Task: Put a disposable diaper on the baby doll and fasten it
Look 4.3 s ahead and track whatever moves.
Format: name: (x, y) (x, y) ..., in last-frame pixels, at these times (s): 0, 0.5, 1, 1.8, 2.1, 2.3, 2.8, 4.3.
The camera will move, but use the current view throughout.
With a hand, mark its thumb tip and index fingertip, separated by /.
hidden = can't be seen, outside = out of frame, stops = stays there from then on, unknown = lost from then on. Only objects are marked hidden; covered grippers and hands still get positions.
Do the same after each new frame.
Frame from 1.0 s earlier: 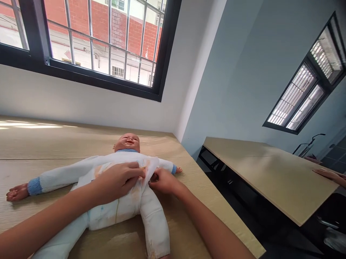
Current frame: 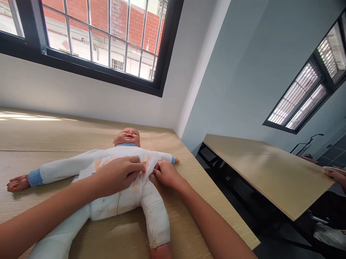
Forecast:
white printed disposable diaper: (119, 196) (119, 197) (120, 196) (122, 194) (122, 192) (122, 192) (123, 195) (122, 190)
left hand: (139, 169)/(143, 175) (140, 171)/(143, 176) (140, 170)/(142, 176) (146, 170)/(143, 176) unknown
right hand: (155, 171)/(158, 172) (160, 168)/(163, 164) (155, 168)/(161, 162) (156, 170)/(161, 164) (157, 173)/(160, 166) (156, 174)/(160, 167) (159, 172)/(162, 166) (141, 167)/(144, 168)

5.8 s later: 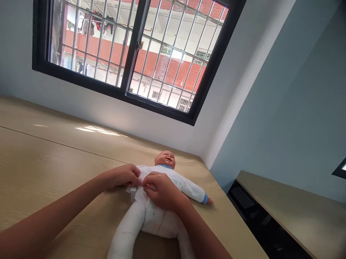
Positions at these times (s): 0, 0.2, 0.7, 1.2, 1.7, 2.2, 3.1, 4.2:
white printed disposable diaper: (158, 214) (157, 216) (156, 221) (156, 216) (159, 221) (163, 214) (167, 210) (162, 205)
right hand: (148, 187)/(140, 189) (145, 192)/(139, 194) (136, 198)/(139, 203) (137, 196)/(140, 204) (136, 204)/(141, 208) (150, 196)/(148, 191) (161, 192)/(163, 176) (185, 214)/(187, 211)

